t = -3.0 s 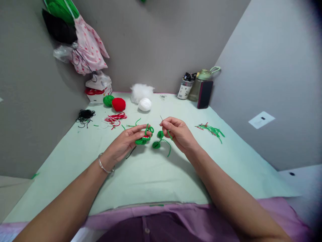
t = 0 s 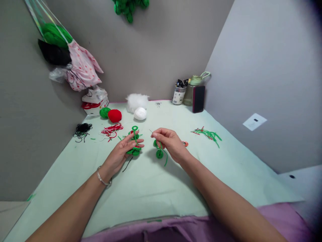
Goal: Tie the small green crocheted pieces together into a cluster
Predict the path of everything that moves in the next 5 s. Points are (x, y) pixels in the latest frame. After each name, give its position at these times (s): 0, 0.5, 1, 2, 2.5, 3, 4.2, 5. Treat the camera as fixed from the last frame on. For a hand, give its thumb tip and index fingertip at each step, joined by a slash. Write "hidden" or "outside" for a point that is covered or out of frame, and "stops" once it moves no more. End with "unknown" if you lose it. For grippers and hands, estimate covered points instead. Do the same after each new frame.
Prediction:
green and red crocheted cluster with loop: (135, 146) (136, 146) (135, 145) (137, 147) (140, 149) stops
metal yarn needle: (151, 132) (152, 132) (151, 132) (150, 133) (145, 142) (143, 144) stops
left hand: (138, 141)/(138, 132) (139, 142)/(139, 132) (139, 141)/(138, 132) (140, 144)/(141, 132) (141, 146)/(144, 134) stops
right hand: (152, 133)/(153, 138) (153, 134)/(153, 138) (153, 134)/(152, 139) (150, 138)/(149, 138) (146, 141)/(147, 142) (144, 143)/(144, 145) stops

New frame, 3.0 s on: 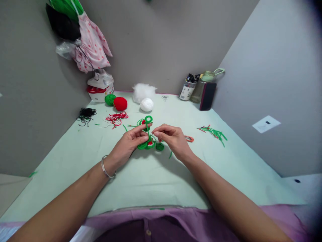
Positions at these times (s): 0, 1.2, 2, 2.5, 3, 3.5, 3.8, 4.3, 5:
green and red crocheted cluster with loop: (148, 139) (148, 140) (148, 140) (149, 141) (149, 141) (149, 141) (147, 141) (145, 142) (144, 150)
left hand: (149, 136)/(152, 124) (151, 137)/(152, 124) (150, 137)/(152, 124) (151, 137)/(152, 128) (151, 139)/(150, 125) (150, 138)/(148, 123) (150, 135)/(150, 124) (151, 134)/(147, 129) (154, 143)/(147, 135)
right hand: (153, 132)/(153, 135) (153, 132)/(153, 135) (153, 134)/(152, 136) (151, 134)/(151, 137) (154, 132)/(153, 137) (152, 132)/(151, 137) (154, 132)/(156, 141) (152, 134)/(157, 141) (154, 138)/(145, 137)

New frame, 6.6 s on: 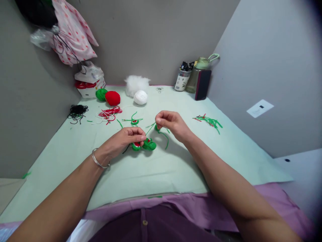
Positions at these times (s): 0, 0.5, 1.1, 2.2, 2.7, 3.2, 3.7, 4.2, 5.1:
green and red crocheted cluster with loop: (139, 145) (141, 147) (144, 140) (138, 138) (139, 138) (143, 136) (144, 138) (144, 138) (147, 144)
small green crocheted ball: (151, 145) (149, 148) (138, 127) (136, 124) (138, 125) (141, 123) (143, 125) (143, 126) (147, 131)
metal yarn needle: (155, 122) (158, 114) (162, 104) (146, 126) (144, 128) (147, 125) (148, 127) stops
left hand: (148, 137)/(145, 140) (151, 140)/(147, 144) (142, 126)/(143, 124) (134, 117)/(140, 125) (138, 119)/(141, 121) (141, 123)/(145, 119) (143, 125)/(148, 121) (144, 126)/(148, 121) (149, 132)/(148, 136)
right hand: (154, 121)/(157, 123) (159, 113)/(163, 117) (164, 110)/(163, 105) (152, 128)/(146, 130) (150, 129)/(147, 131) (152, 126)/(150, 129) (151, 127)/(149, 128) (148, 127)/(150, 128) (150, 124)/(151, 127)

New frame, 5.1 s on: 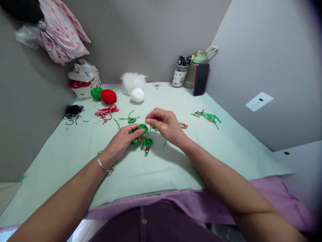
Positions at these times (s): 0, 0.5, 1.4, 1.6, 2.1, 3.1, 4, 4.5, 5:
small green crocheted ball: (142, 129) (142, 129) (138, 126) (138, 125) (137, 124) (137, 126) (138, 127) (137, 126) (148, 131)
metal yarn needle: (146, 124) (145, 124) (149, 115) (144, 121) (144, 126) (142, 129) (143, 131) (144, 128) (153, 118)
left hand: (146, 130)/(145, 134) (146, 129)/(147, 128) (138, 123)/(145, 121) (138, 122)/(142, 121) (138, 124)/(138, 120) (141, 129)/(138, 123) (143, 132)/(139, 123) (140, 127)/(138, 122) (152, 133)/(151, 129)
right hand: (145, 121)/(147, 124) (146, 120)/(148, 123) (150, 116)/(151, 117) (148, 122)/(147, 124) (149, 127)/(147, 130) (142, 129)/(144, 130) (143, 130)/(145, 130) (145, 125)/(144, 120) (154, 113)/(153, 112)

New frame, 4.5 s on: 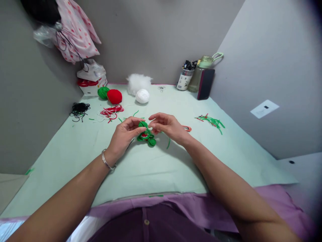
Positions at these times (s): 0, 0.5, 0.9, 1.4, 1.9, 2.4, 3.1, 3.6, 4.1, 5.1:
green and red crocheted cluster with loop: (147, 138) (150, 139) (149, 141) (145, 141) (145, 143) (149, 143) (148, 142) (147, 145) (147, 143) (149, 143)
small green crocheted ball: (143, 126) (152, 132) (153, 134) (151, 134) (151, 133) (154, 138) (154, 136) (152, 135) (155, 139) (154, 136)
metal yarn needle: (149, 128) (159, 120) (160, 117) (161, 113) (159, 117) (151, 127) (156, 115) (155, 112) (149, 120) (155, 113)
left hand: (146, 128)/(144, 122) (156, 134)/(156, 130) (155, 137)/(157, 133) (153, 135)/(154, 133) (153, 131)/(155, 131) (152, 129)/(148, 129) (157, 137)/(156, 131) (155, 133)/(152, 129) (152, 127)/(151, 129) (157, 140)/(158, 135)
right hand: (151, 126)/(150, 121) (160, 114)/(159, 114) (160, 128)/(160, 129) (161, 116)/(162, 118) (157, 114)/(160, 117) (150, 121)/(152, 124) (153, 119)/(153, 121) (155, 116)/(156, 119) (148, 124)/(151, 127) (157, 116)/(159, 119)

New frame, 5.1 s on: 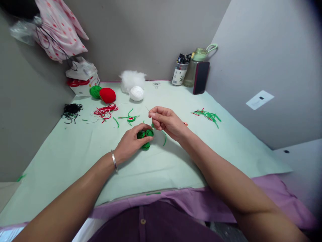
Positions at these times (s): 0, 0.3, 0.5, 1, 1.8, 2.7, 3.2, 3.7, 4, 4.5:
green and red crocheted cluster with loop: (144, 141) (142, 142) (142, 141) (140, 138) (141, 142) (136, 136) (142, 134) (138, 138) stops
small green crocheted ball: (149, 134) (145, 129) (139, 125) (137, 123) (140, 127) (137, 122) (148, 134) (145, 132) (144, 133) (144, 129)
metal yarn needle: (148, 110) (154, 103) (148, 117) (145, 121) (146, 125) (146, 121) (154, 115) (147, 125) (146, 127) hidden
left hand: (152, 138)/(153, 133) (148, 133)/(149, 126) (145, 129)/(145, 119) (140, 125)/(140, 118) (144, 129)/(142, 122) (140, 124)/(140, 116) (150, 137)/(149, 135) (147, 133)/(147, 130) (147, 133)/(149, 130) (143, 126)/(143, 125)
right hand: (149, 113)/(152, 116) (155, 107)/(157, 111) (150, 115)/(152, 119) (151, 120)/(149, 124) (147, 126)/(147, 128) (147, 120)/(147, 121) (155, 113)/(154, 114) (149, 129)/(150, 131) (149, 127)/(149, 131) (162, 113)/(164, 116)

